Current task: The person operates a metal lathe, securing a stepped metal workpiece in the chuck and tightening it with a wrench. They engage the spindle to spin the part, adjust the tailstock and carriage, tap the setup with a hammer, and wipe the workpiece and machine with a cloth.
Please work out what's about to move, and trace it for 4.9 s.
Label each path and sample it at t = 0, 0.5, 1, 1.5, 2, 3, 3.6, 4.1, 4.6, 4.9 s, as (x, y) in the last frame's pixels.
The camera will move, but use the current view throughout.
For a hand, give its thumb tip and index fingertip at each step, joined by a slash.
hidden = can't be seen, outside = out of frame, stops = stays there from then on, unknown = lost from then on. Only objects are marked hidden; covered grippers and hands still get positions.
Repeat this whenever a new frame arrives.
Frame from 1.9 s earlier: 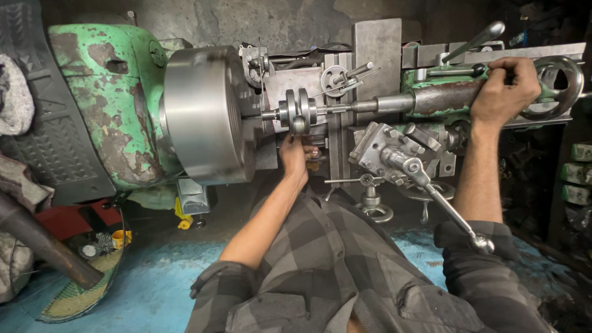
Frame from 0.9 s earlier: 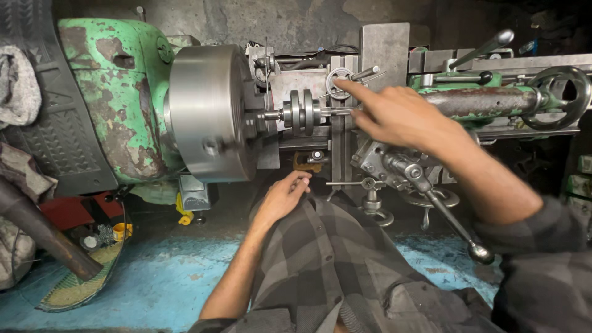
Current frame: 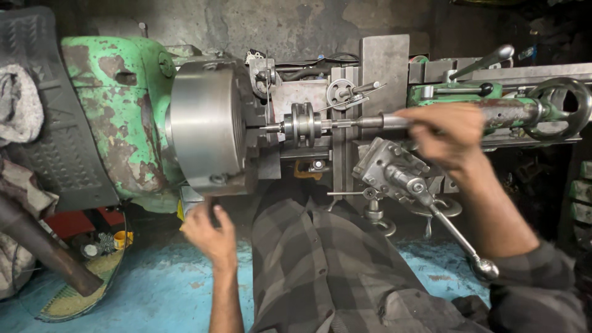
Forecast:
left hand: (217, 209)/(205, 203) (187, 202)/(174, 191) (211, 213)/(184, 191) (214, 210)/(181, 191) (217, 200)/(176, 193) (216, 201)/(176, 192) (217, 201)/(178, 195) (216, 205)/(178, 198) (298, 222)/(303, 213) (347, 159)/(337, 138)
right hand: (419, 114)/(403, 109) outside/(574, 110) outside/(571, 109) (587, 112)/(558, 120) (436, 193)/(432, 199) (480, 191)/(492, 198) (378, 131)/(372, 121) (386, 120)/(389, 113) (477, 105)/(469, 97) (479, 117)/(468, 112)

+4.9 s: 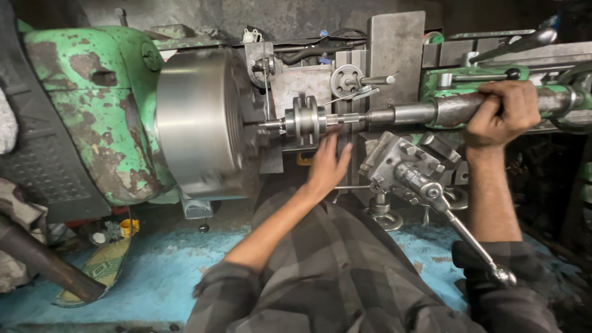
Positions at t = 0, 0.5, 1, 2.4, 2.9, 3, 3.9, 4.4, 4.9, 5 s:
left hand: (352, 146)/(342, 124) (359, 97)/(326, 70) (357, 95)/(328, 68) (355, 93)/(330, 68) (360, 102)/(331, 76) (346, 118)/(333, 87) (211, 194)/(187, 184) (213, 194)/(185, 186) (198, 196)/(181, 187) (187, 193)/(179, 186)
right hand: (498, 100)/(485, 95) (496, 101)/(484, 94) (497, 100)/(483, 93) (497, 101)/(486, 90) (494, 99)/(485, 93) (496, 98)/(484, 91) (458, 186)/(446, 186) (457, 193)/(472, 191) (546, 142)/(555, 133) (538, 106)/(534, 97)

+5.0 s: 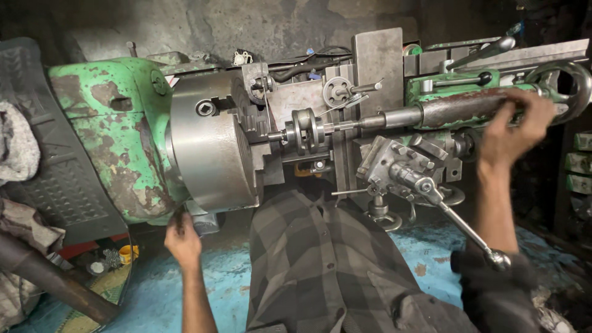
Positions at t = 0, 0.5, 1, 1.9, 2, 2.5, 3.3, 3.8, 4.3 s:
left hand: (188, 213)/(180, 207) (191, 214)/(182, 208) (204, 216)/(181, 206) (219, 211)/(183, 205) (219, 211)/(182, 205) (220, 210)/(181, 205) (212, 215)/(189, 212) (173, 121)/(181, 93) (168, 99)/(185, 84)
right hand: (511, 105)/(507, 97) (498, 99)/(488, 92) (498, 98)/(489, 90) (398, 134)/(375, 116) (368, 136)/(347, 109) (338, 133)/(318, 102) (367, 143)/(352, 143) (439, 82)/(427, 81) (443, 78)/(429, 77)

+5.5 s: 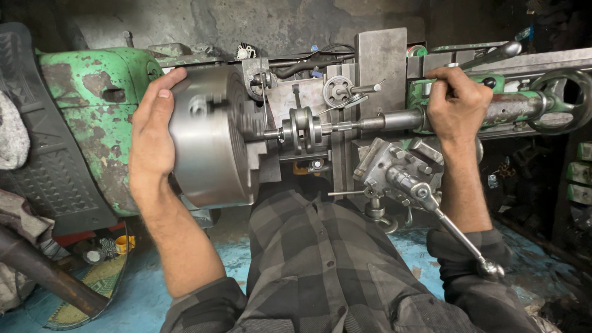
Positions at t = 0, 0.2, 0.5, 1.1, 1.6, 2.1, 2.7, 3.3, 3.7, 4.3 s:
blue-headed hammer: (25, 258) (25, 258) (25, 258) (25, 258) (25, 258) (25, 258) (25, 258) outside (36, 272) (348, 176)
left hand: (165, 89)/(183, 73) (165, 89)/(182, 73) (165, 90)/(182, 74) (166, 98)/(147, 73) (161, 142)/(136, 150) (207, 190)/(204, 197) (204, 162)/(204, 151) (17, 237)/(56, 212) (193, 245)/(174, 225) (227, 144)/(211, 127)
right hand: (446, 80)/(431, 77) (446, 79)/(432, 77) (447, 80)/(432, 78) (447, 78)/(433, 76) (446, 77)/(432, 75) (445, 70)/(431, 66) (439, 44)/(427, 40) (560, 153)/(557, 140) (405, 275)/(379, 256) (341, 158)/(338, 149)

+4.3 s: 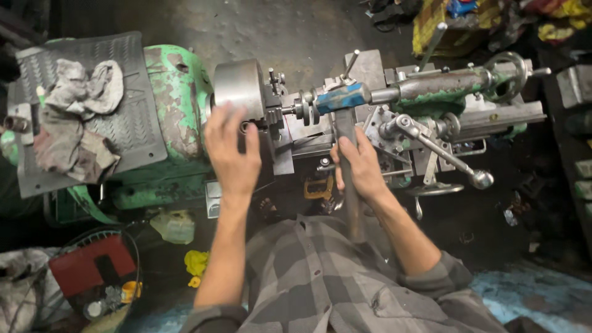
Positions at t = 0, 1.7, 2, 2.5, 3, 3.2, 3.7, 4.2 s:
blue-headed hammer: (348, 143) (141, 140) (123, 144) (117, 165) stops
spoked tailstock handwheel: (505, 78) (505, 78) (505, 78) (512, 90) (519, 102) (505, 95) stops
left hand: (252, 127)/(242, 109) (170, 185)/(137, 173) (141, 194)/(111, 182) (221, 228)/(197, 224) (202, 232)/(195, 230) stops

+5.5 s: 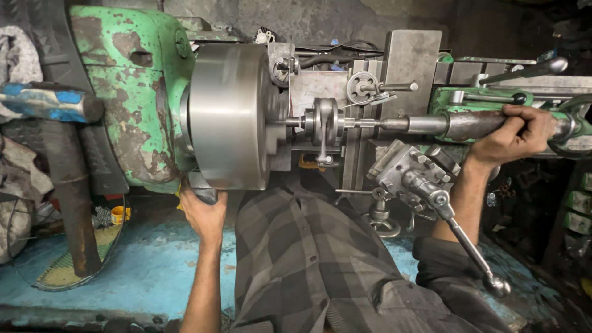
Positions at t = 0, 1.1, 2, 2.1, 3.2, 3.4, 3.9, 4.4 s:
left hand: (223, 190)/(183, 177) (220, 188)/(182, 177) (218, 193)/(189, 171) (223, 191)/(190, 178) stops
right hand: (516, 117)/(510, 112) (517, 117)/(508, 114) (521, 114)/(512, 110) (522, 115)/(514, 110) (540, 115)/(531, 111) stops

